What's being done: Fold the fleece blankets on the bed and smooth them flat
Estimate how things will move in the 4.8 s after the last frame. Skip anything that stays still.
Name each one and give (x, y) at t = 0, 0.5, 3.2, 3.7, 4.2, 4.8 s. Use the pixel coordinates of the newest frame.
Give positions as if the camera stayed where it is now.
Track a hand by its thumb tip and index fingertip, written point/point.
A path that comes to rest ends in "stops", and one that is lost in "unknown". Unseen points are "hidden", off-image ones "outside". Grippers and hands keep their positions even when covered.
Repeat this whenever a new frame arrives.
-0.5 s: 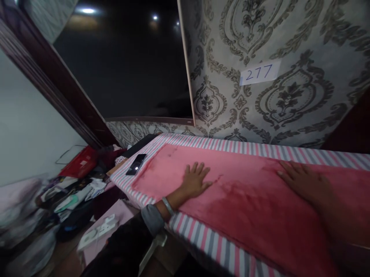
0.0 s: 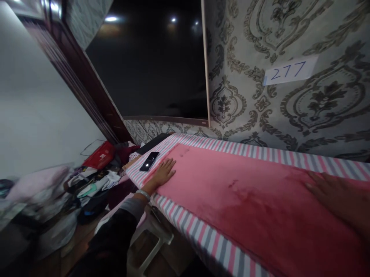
pink fleece blanket: (309, 212) (309, 212) (309, 212) (309, 212) (309, 212) (305, 193)
left hand: (175, 171)/(176, 162) (208, 171)/(208, 160) unknown

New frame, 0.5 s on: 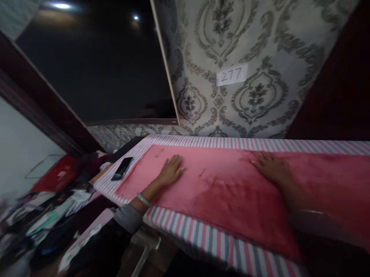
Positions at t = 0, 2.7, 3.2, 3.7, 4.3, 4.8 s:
pink fleece blanket: (263, 189) (263, 189) (263, 189) (263, 189) (252, 171) (258, 171)
right hand: (251, 159)/(254, 153) outside/(365, 184) outside outside unknown

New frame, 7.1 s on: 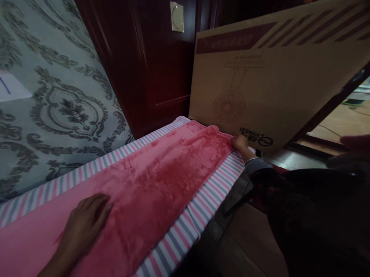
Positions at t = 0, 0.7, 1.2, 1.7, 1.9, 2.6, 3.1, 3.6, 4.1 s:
pink fleece blanket: (110, 204) (101, 214) (103, 210) (120, 194) (119, 194) (115, 197) (119, 194) (123, 195) (120, 192)
left hand: (111, 203)/(110, 200) (158, 171)/(155, 173) (156, 171)/(155, 172) (175, 190)/(179, 178) (174, 190)/(179, 178) (176, 192)/(180, 178) (176, 193)/(179, 179) (161, 141)/(161, 141) (158, 135)/(158, 138)
right hand: (231, 138)/(232, 137) (234, 142)/(234, 140) (235, 140)/(235, 138) (237, 141)/(235, 137) (237, 141)/(236, 139) (238, 142)/(236, 142) (209, 142)/(215, 136) stops

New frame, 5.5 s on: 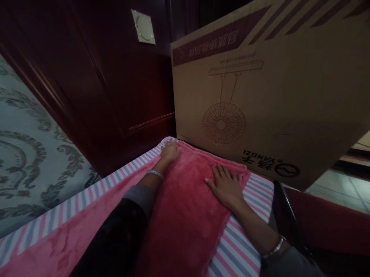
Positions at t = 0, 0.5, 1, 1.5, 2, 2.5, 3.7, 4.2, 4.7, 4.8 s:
left hand: (181, 150)/(180, 145) (178, 165)/(175, 158) outside outside outside outside unknown
right hand: (206, 178)/(212, 166) (207, 178)/(213, 167) (209, 179)/(215, 168) outside/(133, 260) (207, 169)/(203, 161) (187, 187)/(185, 180) (139, 266)/(130, 240) (199, 172)/(196, 164) unknown

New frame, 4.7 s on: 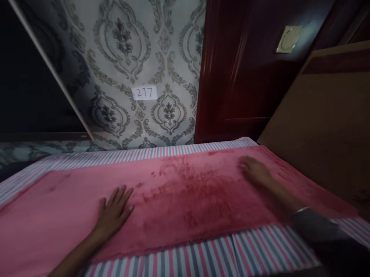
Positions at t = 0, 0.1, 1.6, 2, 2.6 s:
left hand: (129, 203)/(131, 190) (131, 191)/(134, 180) unknown

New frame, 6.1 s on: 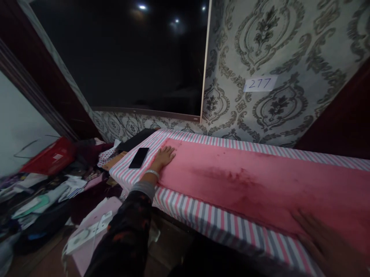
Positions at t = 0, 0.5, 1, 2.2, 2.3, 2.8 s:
pink fleece blanket: (277, 185) (290, 192) (287, 190) (299, 188) (298, 189) (301, 190)
left hand: (174, 155)/(174, 149) (157, 165)/(154, 164) (188, 150)/(189, 149) (233, 202)/(244, 195) (236, 201)/(248, 193) (253, 213)/(265, 203)
right hand: (299, 239)/(297, 216) (303, 240)/(291, 211) (294, 229)/(286, 209) (242, 162)/(242, 151) (246, 160)/(244, 148) (254, 169)/(256, 158)

